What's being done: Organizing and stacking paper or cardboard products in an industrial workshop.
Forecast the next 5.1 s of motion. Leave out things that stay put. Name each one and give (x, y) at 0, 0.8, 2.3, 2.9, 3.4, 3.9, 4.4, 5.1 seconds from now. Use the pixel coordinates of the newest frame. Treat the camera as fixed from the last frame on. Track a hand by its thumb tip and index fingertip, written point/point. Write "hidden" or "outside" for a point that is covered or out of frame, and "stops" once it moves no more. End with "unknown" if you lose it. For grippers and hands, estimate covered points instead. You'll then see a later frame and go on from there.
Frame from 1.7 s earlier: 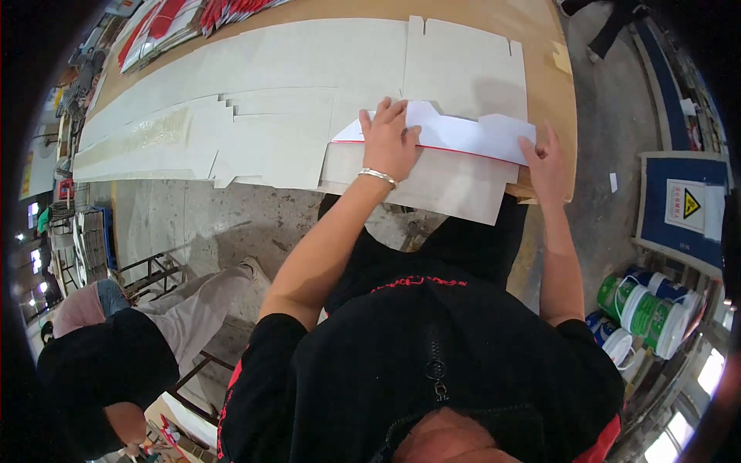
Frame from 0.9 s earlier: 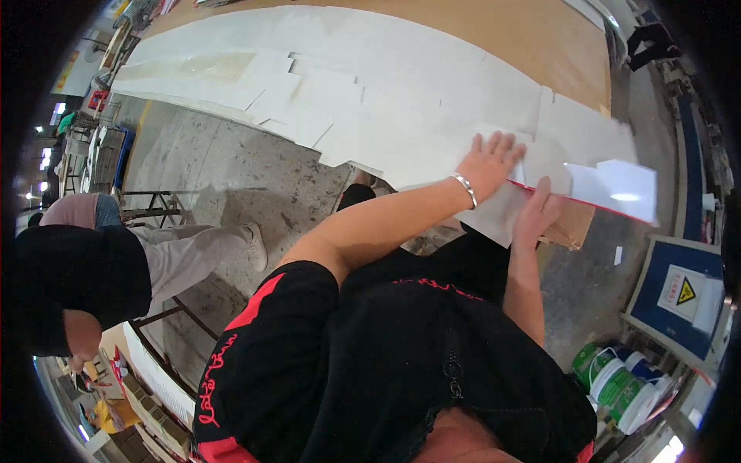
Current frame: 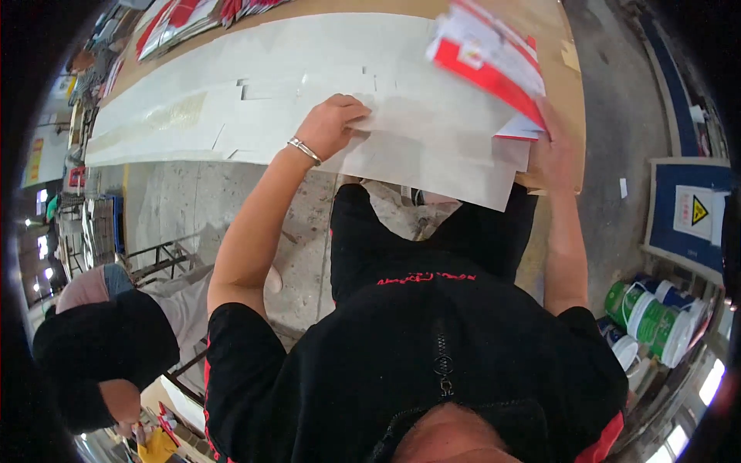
red and white printed carton blank: (475, 93) (469, 86) (477, 83) (478, 83) (475, 87) (478, 81) (467, 58) outside
left hand: (355, 127)/(366, 107) (402, 125)/(387, 84) (385, 116)/(402, 79) unknown
right hand: (548, 129)/(544, 97) (446, 150)/(443, 107) (484, 125)/(450, 99) (471, 132)/(447, 108) (467, 137)/(443, 117) (474, 132)/(450, 112) (484, 143)/(480, 122) outside

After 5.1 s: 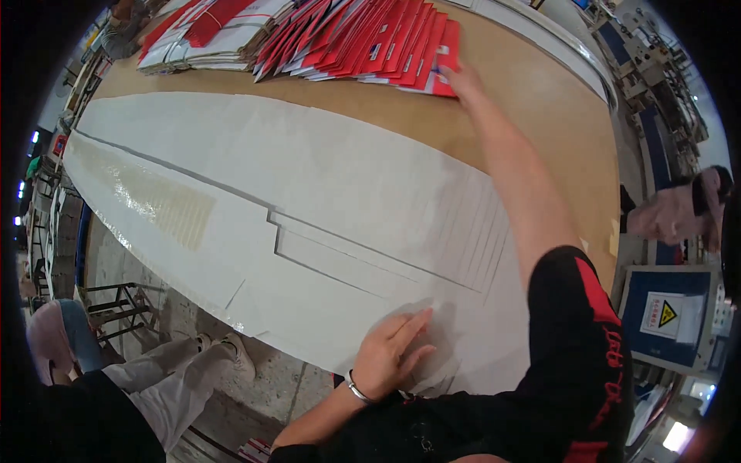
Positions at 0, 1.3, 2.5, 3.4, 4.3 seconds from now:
red and white printed carton blank: (434, 260) (495, 307) (527, 283) (539, 294) (520, 274)
left hand: (429, 348)/(431, 310) (420, 308)/(425, 288) (520, 311)/(524, 282) (438, 340)/(448, 302) (441, 303)/(445, 272)
right hand: (439, 69)/(450, 62) (558, 364)/(560, 355) (552, 349)/(552, 329) (584, 315)/(598, 293) (528, 331)/(540, 305)

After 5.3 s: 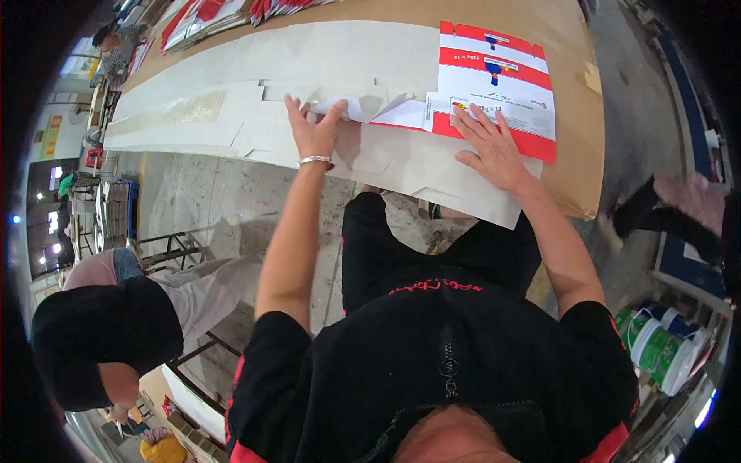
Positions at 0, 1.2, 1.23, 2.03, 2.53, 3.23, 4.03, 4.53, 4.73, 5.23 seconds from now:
red and white printed carton blank: (477, 93) (486, 94) (485, 95) (484, 99) (483, 92) (441, 6) hidden hidden hidden hidden
red and white printed carton blank: (417, 166) (417, 166) (417, 166) (417, 166) (417, 166) (417, 166) (417, 109) (432, 114) (446, 118) (458, 109)
left hand: (345, 105)/(293, 92) (417, 129)/(422, 100) (418, 129)/(423, 101) (420, 132)/(422, 105) (448, 83)/(427, 85) (374, 145)/(371, 114) (386, 129)/(383, 107) (366, 148)/(375, 118) (382, 136)/(382, 121) (437, 147)/(438, 140)
right hand: (455, 156)/(452, 118) (480, 140)/(457, 118) (480, 141)/(457, 118) (482, 147)/(454, 127) (485, 183)/(481, 171) (493, 28)/(499, 18) (526, 214)/(490, 179) (568, 195)/(551, 173) (559, 204)/(549, 185) (542, 172)/(568, 152)

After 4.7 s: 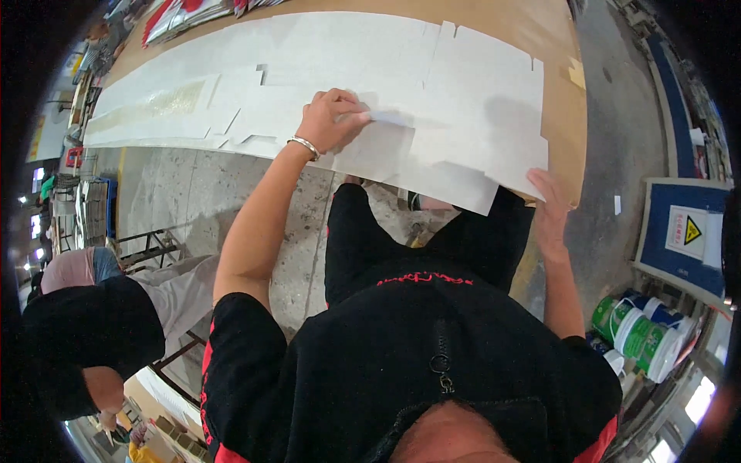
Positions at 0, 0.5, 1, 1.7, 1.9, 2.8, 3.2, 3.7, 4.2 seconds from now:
red and white printed carton blank: (431, 106) (442, 98) (453, 90) (454, 88) (439, 74) (459, 87) (463, 82) (456, 83) (469, 81)
left hand: (364, 126)/(365, 111) (420, 137)/(421, 130) (444, 131)/(439, 97) (458, 134)/(463, 107) (471, 167)/(460, 110) (370, 106)/(359, 103) (387, 128)/(370, 87) (317, 123)/(310, 80) (347, 74)/(323, 65)
right hand: (542, 195)/(532, 175) (525, 163)/(551, 144) (551, 129)/(575, 117) (504, 127)/(504, 112) (510, 118)/(506, 92) (526, 142)/(532, 113) (439, 149)/(439, 109) unknown

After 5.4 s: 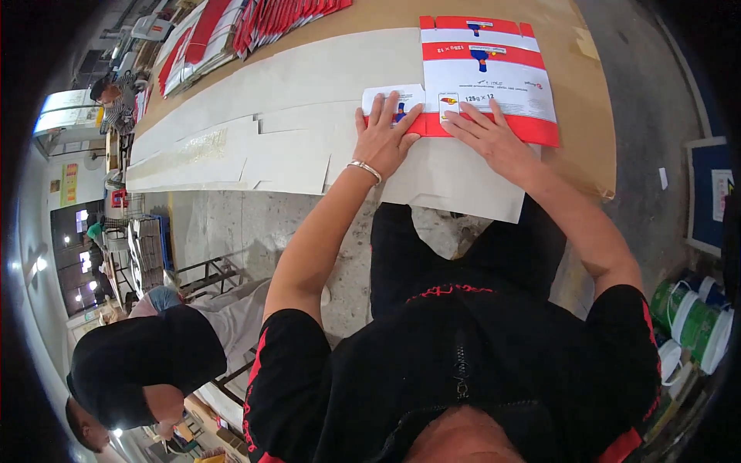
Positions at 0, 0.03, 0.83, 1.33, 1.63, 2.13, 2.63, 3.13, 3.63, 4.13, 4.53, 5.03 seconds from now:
red and white printed carton blank: (475, 87) (474, 88) (476, 83) (372, 30) outside (319, 3) hidden hidden hidden hidden hidden hidden
red and white printed carton blank: (446, 179) (446, 179) (446, 179) (446, 179) (446, 179) (446, 179) (423, 117) (437, 115) (437, 108) (463, 93) (519, 95) (464, 97)
left hand: (419, 135)/(419, 107) (419, 136)/(419, 107) (426, 77)/(412, 69) (426, 121)/(412, 87) (391, 159)/(381, 129) (397, 161)/(393, 141) (390, 185)/(385, 134) (383, 136)/(381, 127) (447, 132)/(438, 119) (485, 127)/(477, 99) (478, 136)/(476, 106) (393, 159)/(389, 129)
right hand: (482, 140)/(448, 122) (482, 140)/(448, 123) (489, 163)/(484, 149) (487, 95)/(495, 75) outside (432, 80)/(402, 60) (550, 174)/(521, 158) (555, 183)/(548, 158) (535, 130)/(561, 112) (549, 132)/(548, 118) (529, 125)/(528, 121) (551, 104)/(540, 74)

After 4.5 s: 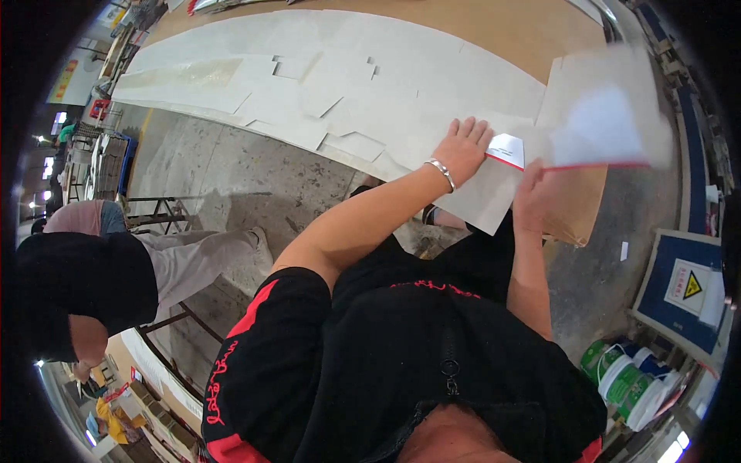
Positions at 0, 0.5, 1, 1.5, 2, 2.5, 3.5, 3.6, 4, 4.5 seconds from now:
red and white printed carton blank: (538, 133) (497, 115) (503, 116) (495, 109) (490, 108) (492, 106) (492, 112) (493, 111) (495, 106) (484, 70)
left hand: (482, 155)/(492, 128) (400, 147)/(408, 118) (399, 115)/(399, 113) (406, 138)/(398, 92) (354, 119)/(355, 76) (395, 94)/(387, 65) (428, 137)/(436, 109) (430, 136)/(436, 107) (454, 94)/(444, 62) (477, 130)/(475, 84)
right hand: (534, 161)/(533, 158) (560, 151)/(561, 124) (556, 173)/(561, 149) (467, 166)/(470, 132) (468, 166)/(471, 132) (488, 154)/(472, 129) (485, 160)/(465, 136) (487, 160)/(466, 135) (491, 163)/(474, 136) (514, 152)/(521, 137)

